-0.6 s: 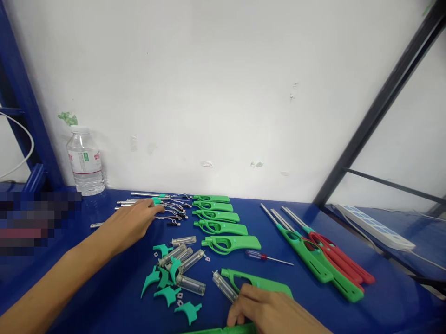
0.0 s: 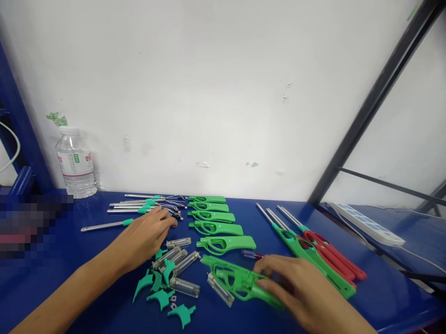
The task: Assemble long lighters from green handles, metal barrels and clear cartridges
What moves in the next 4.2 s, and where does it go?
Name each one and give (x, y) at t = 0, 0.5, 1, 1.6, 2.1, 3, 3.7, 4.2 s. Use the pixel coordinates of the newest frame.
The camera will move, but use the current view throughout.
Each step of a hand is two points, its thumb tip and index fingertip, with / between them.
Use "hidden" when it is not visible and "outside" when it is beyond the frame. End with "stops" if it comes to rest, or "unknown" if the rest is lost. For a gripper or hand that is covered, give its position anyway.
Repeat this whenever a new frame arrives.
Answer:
open green handle half-shell: (245, 282) (247, 265) (249, 267) (252, 269) (242, 270) stops
green handle cover shell: (251, 288) (251, 288) (251, 288) (251, 288) (259, 304) (254, 330) (248, 327) (245, 268)
clear fuel cartridge: (221, 289) (221, 289) (221, 289) (219, 300) (206, 287) (205, 277) (207, 274) (207, 274)
left hand: (173, 232)/(172, 224) (197, 260)/(205, 263) (192, 259)/(204, 266) (204, 284)/(209, 281) (194, 285)/(193, 289) (196, 265)/(199, 276) stops
right hand: (257, 278)/(253, 282) (264, 262)/(253, 265) (264, 265)/(255, 271) (268, 262)/(257, 268) (255, 267)/(248, 264) outside/(260, 328) outside/(248, 322) (248, 287)/(240, 263)

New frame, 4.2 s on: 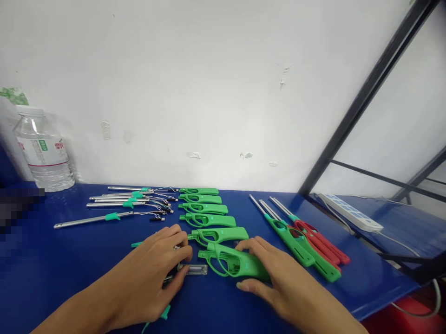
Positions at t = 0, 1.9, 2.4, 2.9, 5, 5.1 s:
green handle cover shell: (237, 262) (230, 255) (230, 255) (230, 255) (223, 236) (223, 236)
small screwdriver with clear and red handle: hidden (271, 252) (245, 266) (199, 270) hidden (201, 275)
green lighter handle: (220, 235) (220, 235) (220, 235) (220, 235) (215, 224) (214, 224)
green lighter handle: (209, 221) (209, 221) (209, 221) (209, 221) (205, 213) (205, 213)
right hand: (239, 278)/(231, 255) (273, 254)/(269, 256) (248, 266)/(243, 272) (233, 272)/(242, 296) (235, 241)/(228, 244) (229, 244)/(218, 246)

